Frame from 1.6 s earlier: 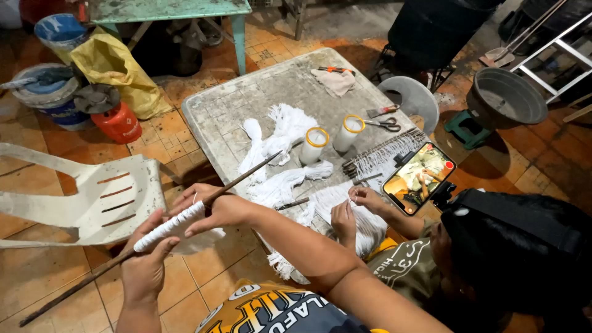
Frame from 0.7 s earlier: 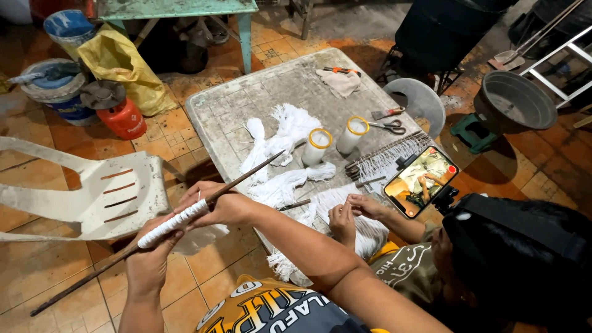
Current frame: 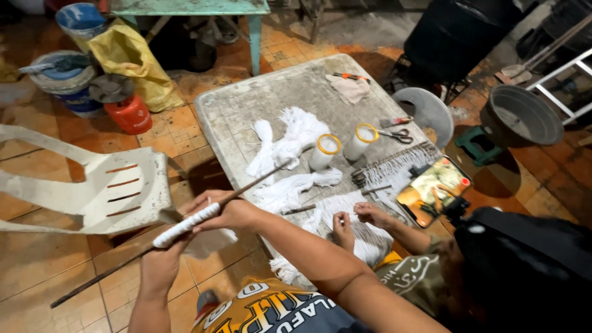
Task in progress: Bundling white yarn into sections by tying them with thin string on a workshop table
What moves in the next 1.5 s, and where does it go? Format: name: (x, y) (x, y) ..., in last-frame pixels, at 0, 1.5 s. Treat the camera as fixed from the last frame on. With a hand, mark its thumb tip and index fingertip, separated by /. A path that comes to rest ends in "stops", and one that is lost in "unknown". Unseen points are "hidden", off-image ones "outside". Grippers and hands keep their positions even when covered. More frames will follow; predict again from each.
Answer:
wooden stick with white yarn attached: (186, 225) (218, 136)
left hand: (193, 234)/(187, 229) (169, 128)/(176, 134)
right hand: (196, 233)/(189, 209) (215, 154)/(218, 148)

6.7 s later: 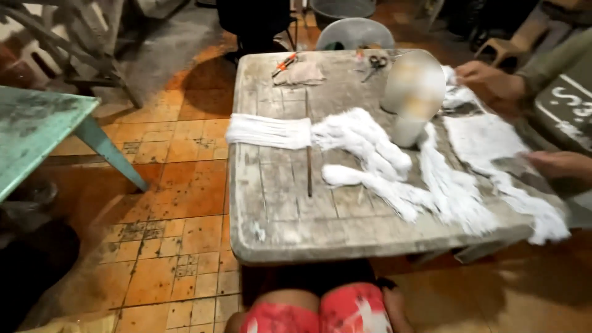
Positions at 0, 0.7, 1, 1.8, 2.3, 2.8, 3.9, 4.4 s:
thin white string: hidden hidden hidden hidden hidden (299, 183) (278, 203) (276, 203)
left hand: (251, 315)/(252, 328) (230, 272)/(234, 267) (288, 218)/(286, 214) (329, 190)/(324, 186) (323, 190)/(319, 189) (275, 182)/(274, 186) (318, 197)/(317, 197) (319, 197)/(317, 196)
right hand: (383, 286)/(382, 286) (353, 189)/(353, 173) (348, 181)/(352, 171) (350, 186)/(353, 172) (359, 188)/(357, 172) (360, 189)/(357, 176) (317, 199)/(317, 189) (320, 200)/(322, 196)

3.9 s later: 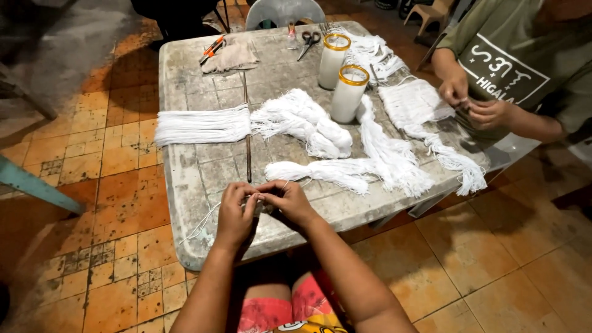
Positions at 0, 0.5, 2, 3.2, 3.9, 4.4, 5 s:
thin white string: (215, 211) (213, 211) (263, 196) (254, 192) (273, 192) (257, 187) (266, 210)
left hand: (258, 195)/(257, 195) (258, 195)/(256, 194) (258, 192)/(259, 197) (196, 216)/(194, 213) (241, 209)/(238, 208) (207, 203)/(201, 202) (265, 208)/(266, 195)
right hand: (256, 197)/(255, 187) (261, 197)/(262, 193) (277, 180)/(279, 181) (326, 160)/(325, 161) (324, 163)/(322, 162) (333, 167)/(330, 166) (258, 210)/(261, 210)

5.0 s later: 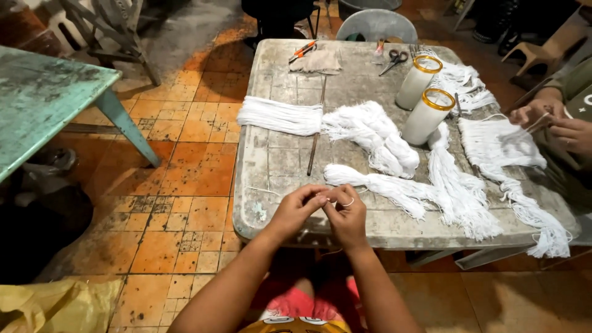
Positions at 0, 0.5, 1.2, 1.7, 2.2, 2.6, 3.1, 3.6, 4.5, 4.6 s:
thin white string: (326, 200) (321, 200) (326, 198) (325, 198) (321, 206) (360, 210) hidden hidden (382, 206) (382, 206)
thin white string: hidden hidden hidden hidden hidden hidden hidden hidden (292, 187) (267, 187)
left hand: (326, 198)/(328, 187) (323, 201)/(321, 193) (323, 200)/(321, 197) (324, 199)/(322, 194) (326, 197)/(328, 194) (334, 219)/(334, 219) (331, 187)/(326, 183) (332, 189)/(327, 187) (289, 186)/(289, 182) (310, 184)/(310, 183)
right hand: (318, 198)/(321, 199) (326, 197)/(327, 196) (330, 192)/(328, 192) (330, 195)/(332, 196) (308, 236)/(309, 230) (439, 178)/(401, 161) (369, 171)/(375, 161) (339, 188)/(343, 171) (316, 183)/(316, 173) (314, 188)/(315, 174)

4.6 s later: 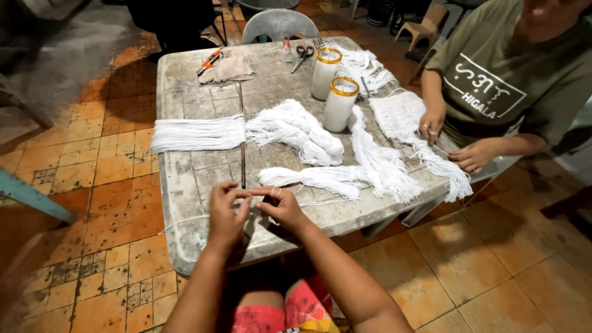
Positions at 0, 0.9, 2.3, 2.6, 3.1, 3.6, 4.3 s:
thin white string: (202, 217) (262, 206) (249, 222) (242, 221) (260, 210) (259, 200) (254, 201)
left hand: (249, 200)/(248, 199) (266, 220)/(260, 220) (200, 245)/(197, 237) (231, 221)/(226, 191) (243, 206)/(243, 207) (210, 203)/(215, 199) (195, 208)/(195, 205)
right hand: (253, 204)/(250, 189) (268, 191)/(268, 191) (291, 181)/(292, 184) (233, 216)/(235, 212) (265, 209)/(265, 202) (297, 183)/(300, 185) (297, 183)/(299, 185)

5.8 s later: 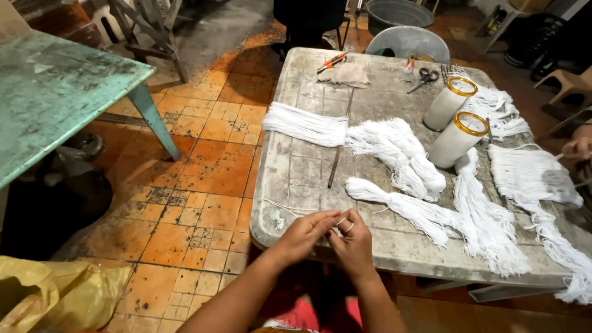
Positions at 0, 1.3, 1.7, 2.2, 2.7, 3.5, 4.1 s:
thin white string: (333, 227) (336, 221) (338, 221) (347, 226) (328, 234) (384, 210) hidden
left hand: (333, 221)/(341, 213) (334, 220)/(334, 215) (336, 221)/(336, 221) (341, 227)/(340, 223) (346, 229)/(345, 227) (355, 206)/(354, 205) (354, 171)/(350, 172)
right hand: (329, 227)/(329, 229) (340, 225)/(339, 223) (338, 223)/(343, 221) (365, 222)/(357, 220) (322, 263)/(325, 260) (410, 194)/(433, 183) (376, 207)/(379, 202)

